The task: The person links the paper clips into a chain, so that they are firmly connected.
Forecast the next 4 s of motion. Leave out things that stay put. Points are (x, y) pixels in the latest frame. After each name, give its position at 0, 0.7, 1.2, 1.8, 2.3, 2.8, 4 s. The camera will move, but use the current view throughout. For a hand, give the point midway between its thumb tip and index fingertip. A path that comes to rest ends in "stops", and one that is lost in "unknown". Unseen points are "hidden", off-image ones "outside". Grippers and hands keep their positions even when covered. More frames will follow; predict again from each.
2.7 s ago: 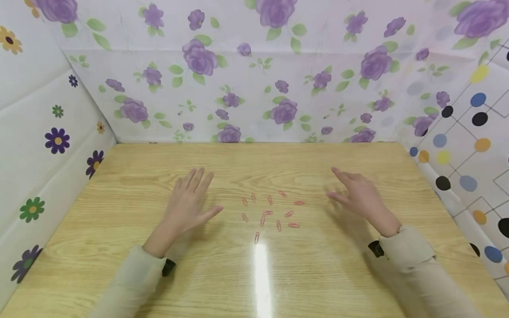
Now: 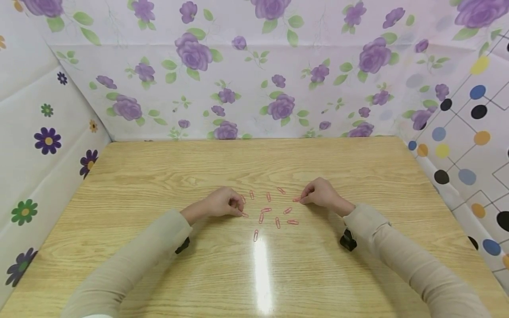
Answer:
pink paper clip: (244, 215) (244, 213) (244, 215) (244, 204) (252, 191) (262, 188) (271, 188)
pink paper clip: (297, 200) (298, 200) (299, 200) (301, 197) (293, 193) (282, 191) (275, 192)
left hand: (239, 213) (238, 212) (238, 213) (239, 203) (248, 192) (257, 188) (265, 188)
right hand: (297, 200) (298, 199) (298, 199) (298, 196) (291, 192) (282, 192) (275, 192)

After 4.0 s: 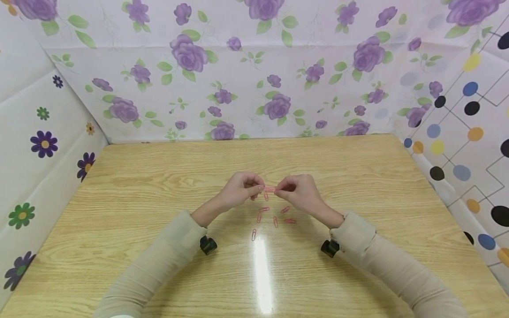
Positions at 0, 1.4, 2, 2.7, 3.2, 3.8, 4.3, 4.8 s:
pink paper clip: (285, 209) (285, 209) (285, 209) (285, 209) (285, 210) (285, 210) (288, 203) (283, 192)
right hand: (272, 191) (274, 190) (272, 191) (281, 198) (283, 206) (285, 207) (285, 200) (285, 193)

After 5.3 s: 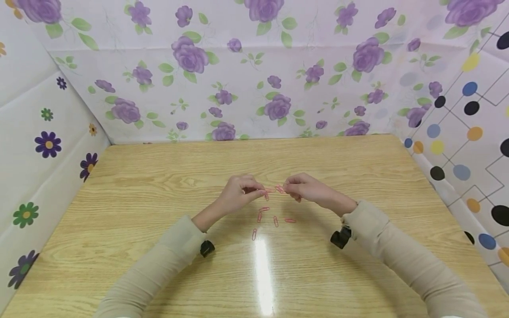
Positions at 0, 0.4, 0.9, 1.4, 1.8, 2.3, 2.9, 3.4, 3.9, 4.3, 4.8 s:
pink paper clip: (270, 191) (270, 191) (270, 190) (267, 190) (265, 194) (267, 199) (265, 196) (263, 197) (260, 194) (259, 195) hidden
pink paper clip: (280, 188) (276, 188) (275, 189) (275, 189) (274, 189) (271, 191) (268, 190) (266, 190) stops
right hand: (284, 189) (279, 189) (277, 192) (279, 192) (277, 190) (273, 193) (277, 188) (283, 186) (279, 190) (274, 187) (272, 187)

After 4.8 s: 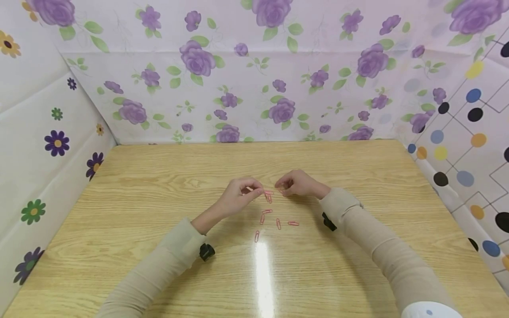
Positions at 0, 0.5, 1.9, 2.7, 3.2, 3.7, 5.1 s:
pink paper clip: hidden hidden (288, 194) (293, 199) (290, 189) (283, 186) (276, 183)
right hand: (276, 189) (278, 192) (287, 191) (293, 198) (290, 192) (285, 190) (277, 186)

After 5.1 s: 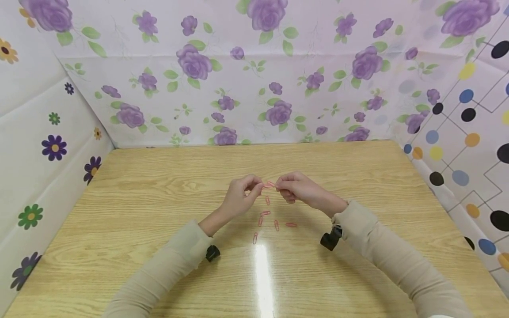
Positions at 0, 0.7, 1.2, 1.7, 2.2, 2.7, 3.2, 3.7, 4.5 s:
right hand: (275, 187) (274, 189) (276, 185) (271, 182) (270, 183) (269, 186) (274, 192) (283, 211) (289, 227)

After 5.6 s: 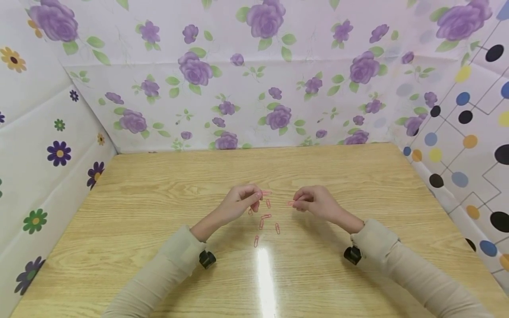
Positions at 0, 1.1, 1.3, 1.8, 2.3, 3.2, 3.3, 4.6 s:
pink paper clip: (291, 203) (278, 194) (276, 194) (275, 196) (278, 196) (274, 197) (275, 197) (262, 193)
right hand: (289, 203) (281, 197) (279, 197) (278, 198) (280, 197) (277, 197) (277, 197) (269, 195)

